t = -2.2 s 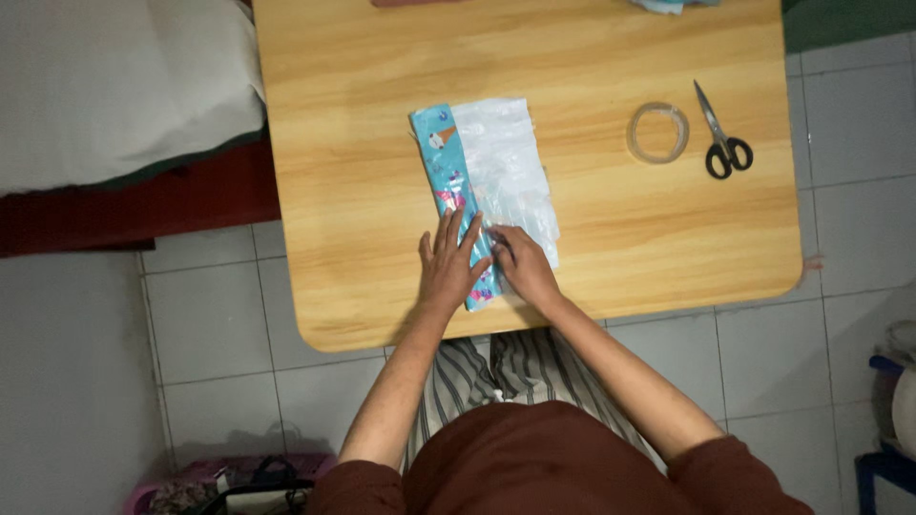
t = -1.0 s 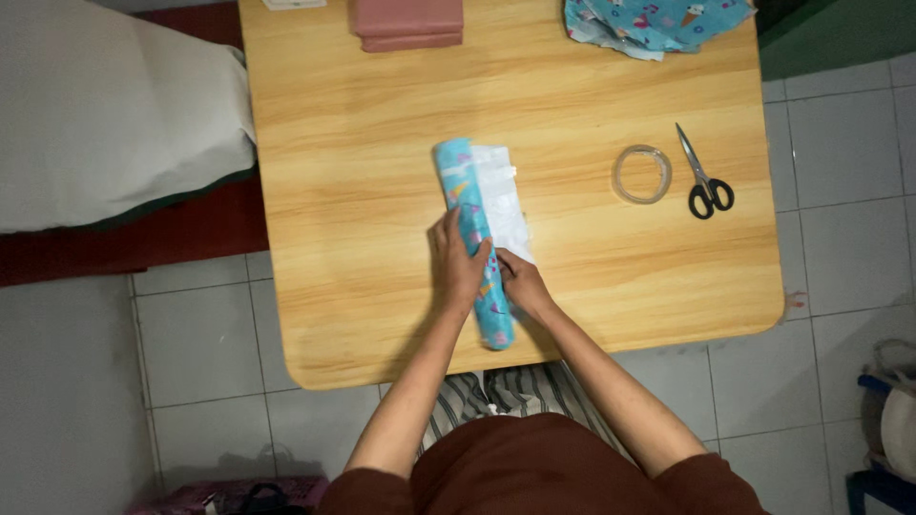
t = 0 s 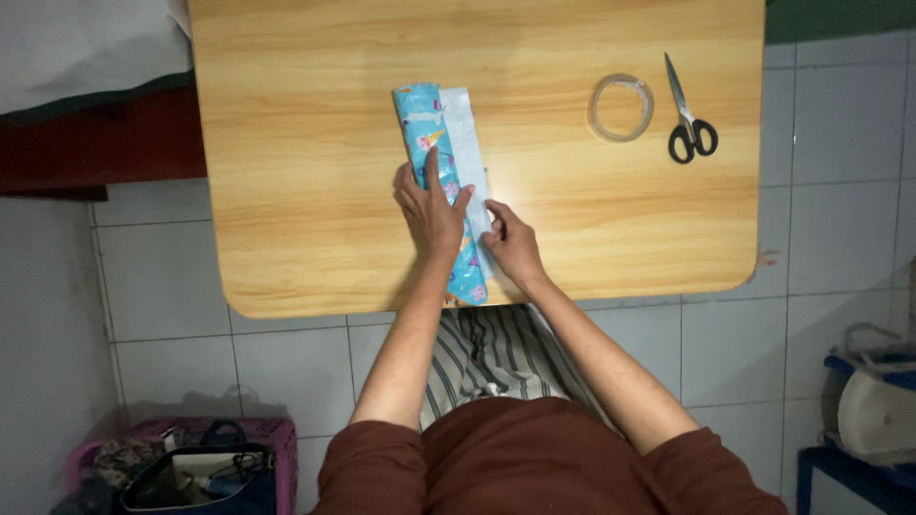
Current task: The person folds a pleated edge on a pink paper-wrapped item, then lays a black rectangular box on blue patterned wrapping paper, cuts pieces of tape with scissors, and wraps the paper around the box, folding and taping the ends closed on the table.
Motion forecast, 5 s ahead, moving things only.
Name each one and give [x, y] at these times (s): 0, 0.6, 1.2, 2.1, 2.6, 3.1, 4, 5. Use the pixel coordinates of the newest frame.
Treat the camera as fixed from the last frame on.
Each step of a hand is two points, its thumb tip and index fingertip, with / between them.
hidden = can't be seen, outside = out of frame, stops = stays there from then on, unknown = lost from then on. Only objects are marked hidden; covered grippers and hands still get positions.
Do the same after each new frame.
left hand: [468, 189]/[431, 149] [457, 210]/[439, 166] [458, 211]/[435, 165] [456, 212]/[438, 165] [453, 214]/[447, 160] [457, 218]/[456, 173] [457, 221]/[455, 173] [454, 213]/[431, 164]
right hand: [484, 234]/[488, 203] [471, 209]/[481, 189] [474, 226]/[473, 191] [468, 180]/[467, 172] [448, 126]/[444, 87] [435, 102]/[438, 100] [444, 116]/[452, 98] [449, 186]/[472, 151]

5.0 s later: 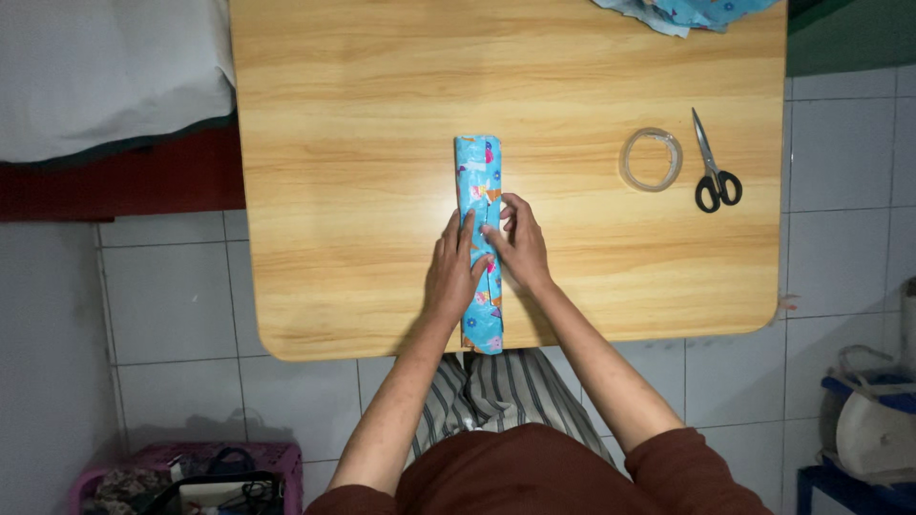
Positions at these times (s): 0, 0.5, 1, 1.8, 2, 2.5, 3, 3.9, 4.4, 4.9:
box wrapped in blue patterned paper: [481, 245] [480, 243] [480, 239] [480, 239] [482, 236] [545, 264] [537, 231] [533, 221] stops
left hand: [489, 257]/[469, 211] [487, 257]/[469, 211] [483, 251]/[469, 208] [457, 327]/[480, 296] [469, 323]/[484, 289] [522, 345]/[542, 321] [527, 310]/[539, 298] [532, 311]/[532, 312] [529, 321]/[540, 306] [517, 303]/[536, 296]
right hand: [483, 230]/[505, 196] [479, 218]/[507, 189] [477, 292]/[509, 248] [509, 328]/[496, 301] [511, 323]/[495, 296] [565, 352]/[554, 326] [566, 318]/[558, 303] [560, 315]/[557, 307] [559, 327]/[555, 313] [550, 328]/[548, 306]

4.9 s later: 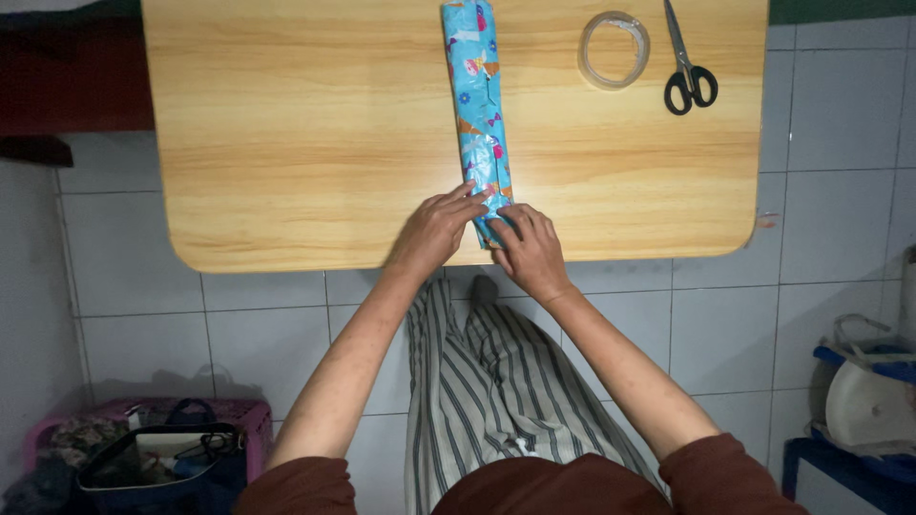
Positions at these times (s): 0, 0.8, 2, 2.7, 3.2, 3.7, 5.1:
left hand: [461, 217]/[482, 209] [464, 216]/[481, 209] [473, 221]/[482, 210] [477, 229]/[484, 223] stops
right hand: [500, 248]/[495, 220] [494, 245]/[489, 218] [516, 230]/[506, 211] [510, 238]/[502, 225] [504, 246]/[494, 231] [524, 261]/[518, 250] [516, 232]/[508, 222]

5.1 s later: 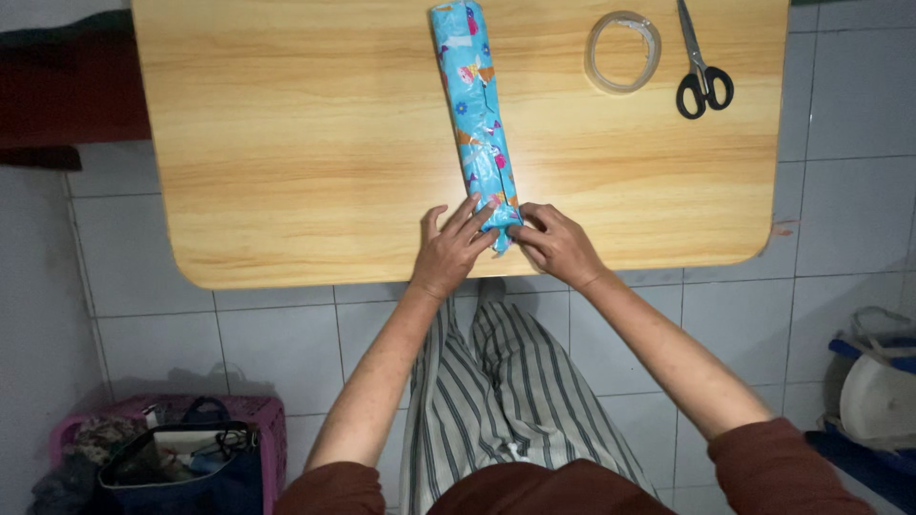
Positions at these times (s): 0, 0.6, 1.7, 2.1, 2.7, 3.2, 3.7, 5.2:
box wrapped in blue patterned paper: [477, 123] [472, 122] [468, 125] [467, 126] [473, 152] stops
left hand: [481, 240]/[491, 235] [478, 251]/[489, 235] [491, 257]/[505, 232] [483, 254]/[503, 236] [482, 258]/[484, 244] [489, 244]/[508, 215] [495, 254]/[509, 213] [489, 254]/[509, 228]
right hand: [521, 242]/[513, 232] [507, 256]/[510, 231] [521, 254]/[523, 254] [512, 313]/[528, 309] [530, 247]/[528, 242] [501, 261]/[511, 267] [505, 263]/[513, 261] [514, 268]/[511, 262]

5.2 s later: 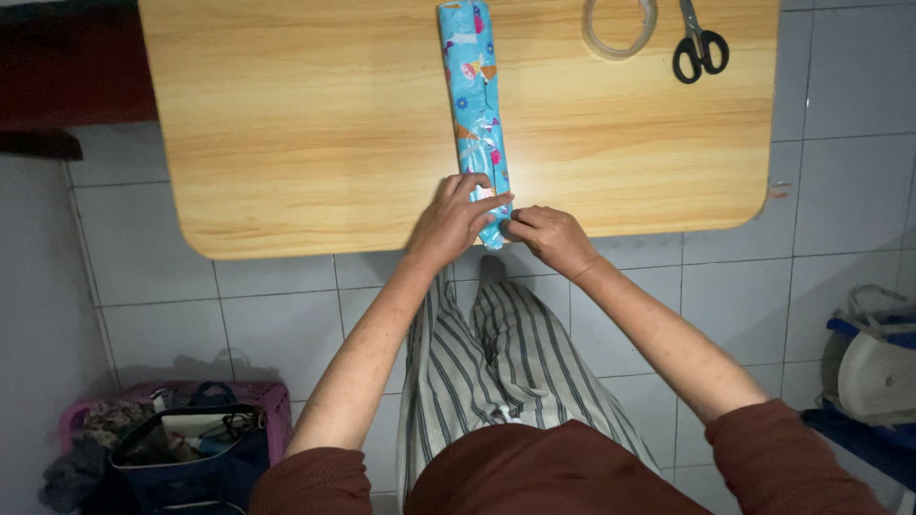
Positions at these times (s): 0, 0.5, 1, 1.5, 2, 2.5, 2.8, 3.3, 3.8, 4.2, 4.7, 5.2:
box wrapped in blue patterned paper: [477, 120] [474, 119] [472, 109] [472, 114] [475, 112] [478, 107] [484, 104] [536, 133] [543, 133] stops
left hand: [490, 221]/[510, 194] [487, 226]/[509, 193] [486, 240]/[487, 198] [490, 223]/[488, 215] [480, 219]/[487, 208] [477, 213]/[472, 180] [485, 209]/[468, 154] [538, 230]/[523, 179] [536, 226]/[562, 198] [538, 229]/[564, 199] [544, 230]/[561, 200] [551, 232]/[564, 201]
right hand: [515, 236]/[512, 230] [500, 245]/[501, 232] [497, 216]/[498, 204] [530, 225]/[515, 216] [499, 222]/[512, 217] [493, 211]/[510, 189] [507, 202]/[510, 176] [551, 236]/[564, 201] [560, 242]/[560, 215] [660, 269]/[659, 266] [632, 239]/[632, 242] [579, 246]/[581, 242]

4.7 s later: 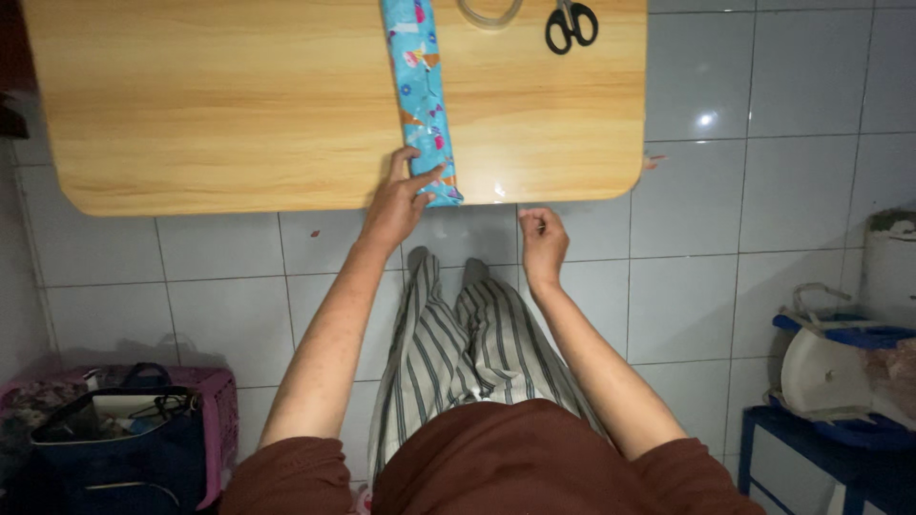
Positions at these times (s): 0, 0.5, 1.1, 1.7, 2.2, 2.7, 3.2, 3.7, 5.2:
left hand: [430, 198]/[443, 167] [434, 199]/[443, 168] [431, 200]/[444, 170] [424, 187]/[447, 166] [428, 198]/[445, 171] [426, 198]/[443, 167] [432, 196]/[450, 173] [432, 199]/[451, 178] [432, 190]/[461, 188]
right hand: [525, 212]/[526, 215] [454, 211]/[458, 208] [459, 195]/[461, 197] [446, 194]/[462, 194] [443, 198]/[466, 198] [452, 216]/[466, 189] [459, 204]/[463, 190] [452, 200]/[459, 192] [455, 204]/[469, 188]

